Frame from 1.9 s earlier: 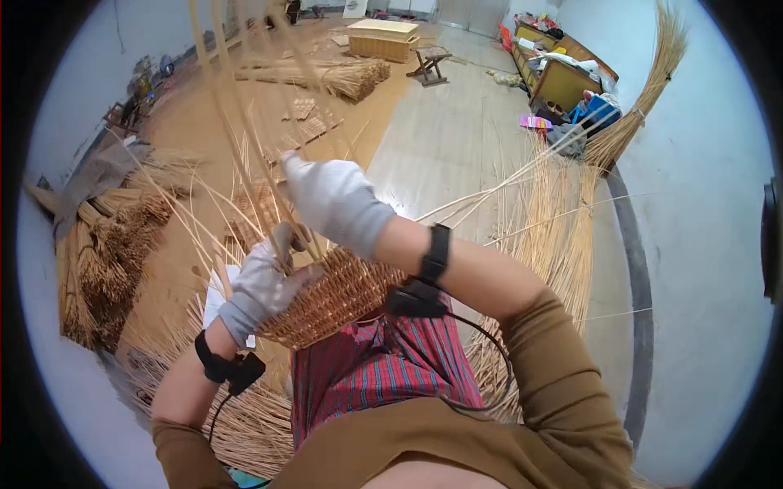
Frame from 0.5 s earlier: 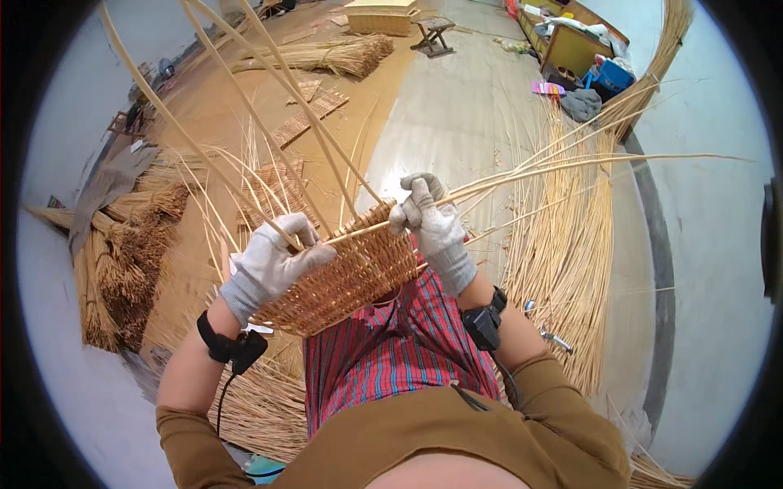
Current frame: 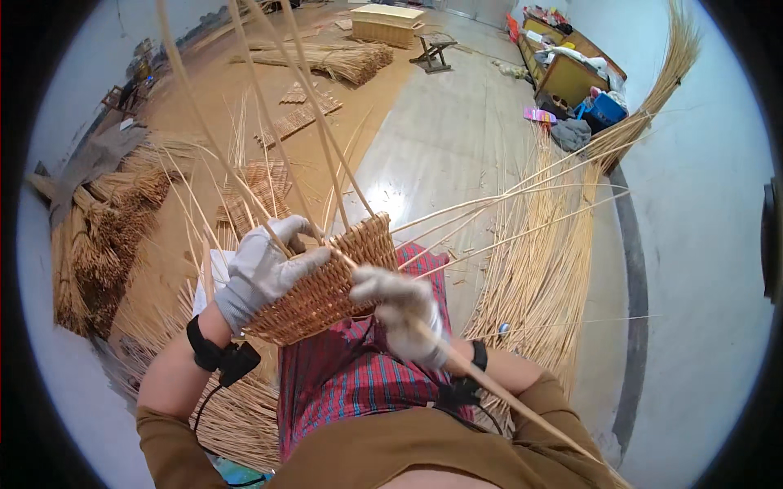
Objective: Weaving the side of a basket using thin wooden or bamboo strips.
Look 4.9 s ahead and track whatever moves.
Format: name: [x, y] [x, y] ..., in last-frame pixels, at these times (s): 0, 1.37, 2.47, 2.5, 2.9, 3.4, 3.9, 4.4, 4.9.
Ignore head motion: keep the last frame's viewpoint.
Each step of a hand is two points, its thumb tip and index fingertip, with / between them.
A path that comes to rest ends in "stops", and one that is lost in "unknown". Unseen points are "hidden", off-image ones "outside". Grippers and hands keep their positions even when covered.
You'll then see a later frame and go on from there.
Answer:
partly woven wicker basket: [328, 285] [339, 285] [338, 288] [339, 289] [334, 305] [341, 278] [352, 280] [349, 281] [330, 304]
left hand: [324, 255]/[312, 233] [323, 264]/[316, 234] [344, 249]/[331, 211] [343, 251]/[330, 210] [327, 263]/[323, 232] [337, 255]/[326, 225] [359, 236]/[346, 227] [356, 236]/[340, 216] [325, 260]/[311, 243]
right hand: [371, 310]/[369, 288] [436, 194]/[428, 182] [319, 147]/[323, 135] [317, 152]/[319, 138] [270, 166]/[265, 120] [432, 159]/[410, 161] [434, 191]/[407, 197] [306, 152]/[303, 161] [278, 162]/[279, 132]

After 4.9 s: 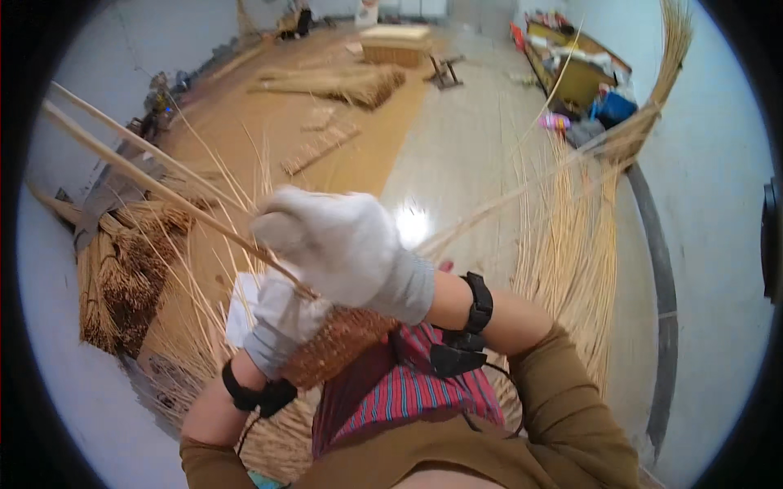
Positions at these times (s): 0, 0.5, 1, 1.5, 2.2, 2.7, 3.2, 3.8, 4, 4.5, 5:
partly woven wicker basket: [336, 342] [344, 337] [336, 387] [358, 321] [348, 324] [339, 362] [356, 346] [377, 325] [351, 350] [338, 348] [350, 352]
left hand: [330, 303]/[318, 286] [349, 312]/[338, 280] [329, 290]/[317, 282] [342, 287]/[331, 282] [325, 286]/[317, 284] [328, 304]/[321, 294] [312, 299]/[308, 276] [341, 308]/[334, 297] [323, 300]/[321, 281] [309, 290]/[306, 278] [331, 318]/[327, 307]
right hand: [262, 238]/[263, 205] [404, 201]/[379, 222] [449, 390]/[418, 362] [415, 451]/[398, 392] [373, 450]/[359, 341] [621, 457]/[655, 396] unknown

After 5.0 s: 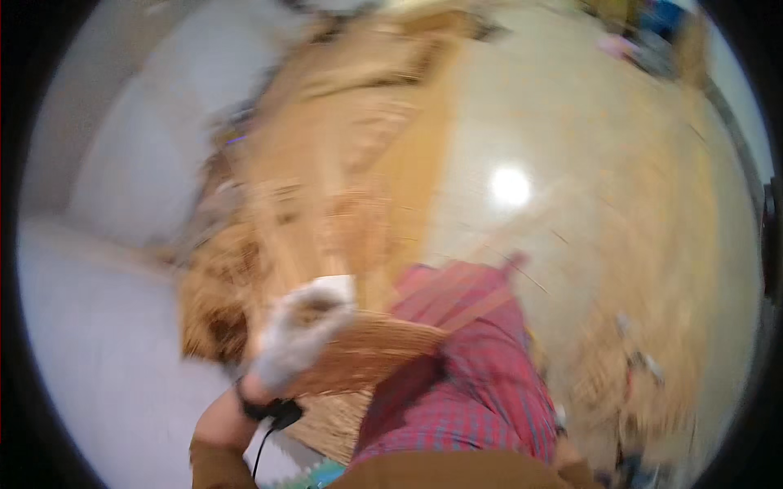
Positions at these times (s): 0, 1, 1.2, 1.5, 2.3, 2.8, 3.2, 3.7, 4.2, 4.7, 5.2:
partly woven wicker basket: [361, 352] [342, 375] [338, 375] [331, 373] [333, 366] [343, 364] [334, 370] [341, 371] [327, 368] stops
short flat wooden stick: hidden [523, 287] [383, 252] [341, 256] [294, 259] [305, 258] [298, 254] [307, 268] [291, 273] stops
left hand: [338, 318]/[333, 308] [367, 336]/[353, 312] [359, 343]/[346, 313] [353, 357]/[328, 318] [347, 344]/[327, 302] [347, 331]/[332, 297] [337, 333]/[336, 323] [329, 325]/[327, 329] [315, 342]/[318, 310] [320, 336]/[315, 323] [329, 337]/[319, 322]
right hand: [550, 397]/[551, 398] [561, 242]/[567, 204] [361, 174]/[366, 164] [304, 193]/[305, 196] [250, 199]/[258, 176] [442, 217]/[410, 227] [434, 235]/[400, 245] [454, 289]/[425, 287] [370, 366]/[367, 360] [369, 372]/[351, 369] [364, 397]/[338, 390]

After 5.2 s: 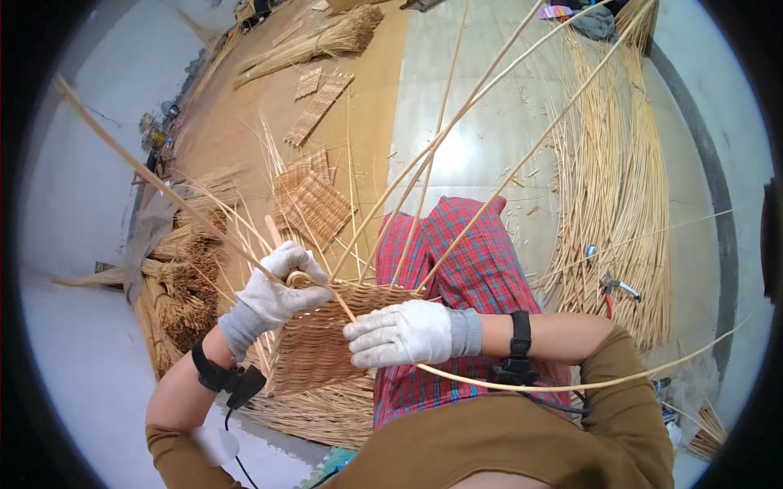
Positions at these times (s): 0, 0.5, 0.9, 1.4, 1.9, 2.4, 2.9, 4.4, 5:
partly woven wicker basket: [328, 336] [338, 334] [339, 333] [339, 333] [331, 344] [334, 337] [322, 342] [351, 250] [332, 249]
left hand: [328, 296]/[314, 282] [327, 285]/[317, 275] [323, 290]/[310, 279] [326, 282]/[313, 272] [325, 290]/[323, 267] [324, 287]/[314, 246] [324, 286]/[306, 277] [273, 224]/[266, 223] [292, 231]/[293, 217]
right hand: [382, 355]/[352, 355] [372, 239]/[385, 228] [312, 263]/[318, 252] [315, 290]/[302, 272] [313, 296]/[310, 287] [374, 225]/[387, 216] [369, 302]/[384, 307] [380, 179]/[381, 135] [388, 189]/[393, 174]

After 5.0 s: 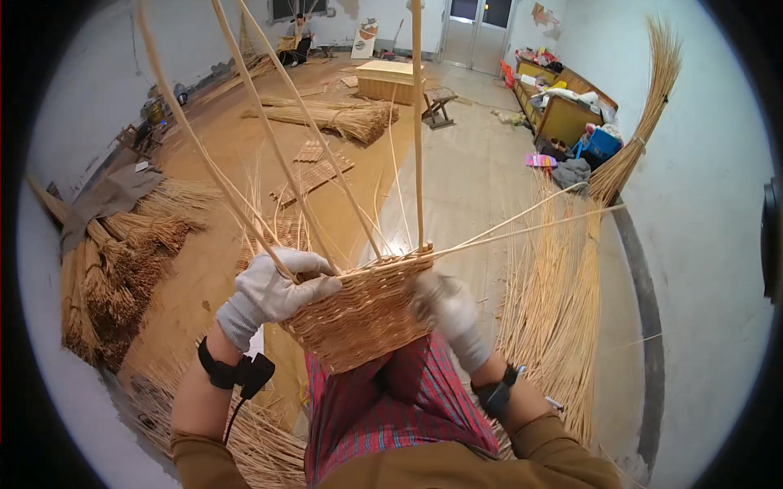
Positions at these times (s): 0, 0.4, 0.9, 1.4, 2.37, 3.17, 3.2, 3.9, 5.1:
partly woven wicker basket: [360, 314] [368, 313] [370, 327] [372, 317] [368, 321] [376, 325] [376, 326] [390, 323] [388, 328]
short flat wooden stick: hidden hidden [253, 255] [254, 253] [247, 268] [243, 286] [243, 286] [261, 274] [247, 289]
left hand: [336, 288]/[330, 278] [342, 291]/[328, 286] [345, 295]/[332, 252] [348, 296]/[343, 267] [361, 288]/[343, 282] [366, 302]/[360, 258] [366, 302]/[360, 261] [372, 296]/[370, 270] [402, 283]/[396, 243]
right hand: [411, 284]/[412, 274] [447, 265]/[439, 258] [351, 211]/[352, 204] [248, 148]/[257, 112] [468, 236]/[456, 232] [328, 211]/[320, 187] [327, 203]/[321, 183] [485, 218]/[472, 214] [356, 221]/[353, 198]

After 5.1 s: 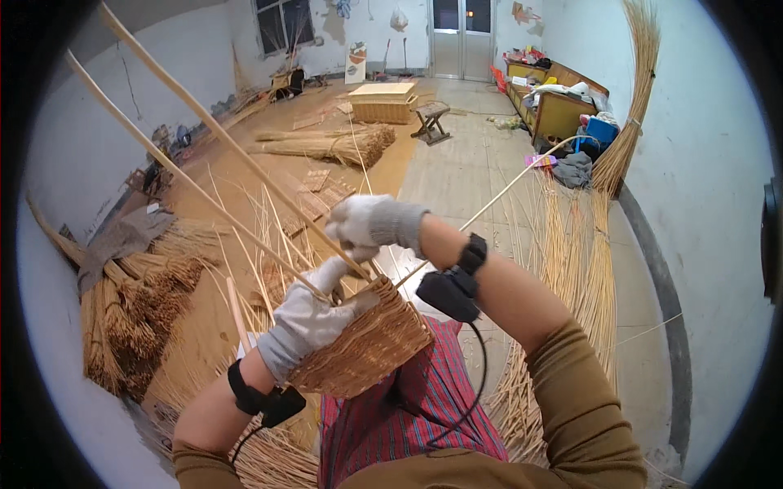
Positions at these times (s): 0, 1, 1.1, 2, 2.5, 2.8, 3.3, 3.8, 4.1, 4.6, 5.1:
partly woven wicker basket: [363, 342] [368, 338] [366, 335] [383, 326] [320, 342] [315, 343] [310, 348] [355, 357] [372, 355] [355, 352] [355, 351]
short flat wooden stick: [237, 313] [248, 300] [248, 302] [445, 304] [388, 286] [381, 287] [373, 290] [414, 302] [371, 318] [260, 350] [264, 348]
short flat wooden stick: hidden hidden hidden hidden hidden hidden hidden [523, 361] [405, 294] [331, 284] [314, 277]
left hand: [372, 300]/[366, 265] [365, 316]/[369, 273] [365, 312]/[370, 263] [367, 256]/[365, 237] [274, 276]/[268, 264] [271, 281]/[263, 271] [269, 290]/[261, 282] [283, 310]/[272, 301] [337, 326]/[320, 316] [339, 329]/[315, 311] [345, 341]/[318, 305]
right hand: [332, 247]/[329, 227] [353, 164]/[336, 162] [419, 188]/[405, 189] [479, 477]/[480, 480] [470, 459]/[470, 461] [476, 462]/[477, 467] [459, 445]/[462, 448] [520, 364]/[521, 355] [404, 277]/[400, 277] [311, 244]/[310, 258] [289, 246]/[291, 250]

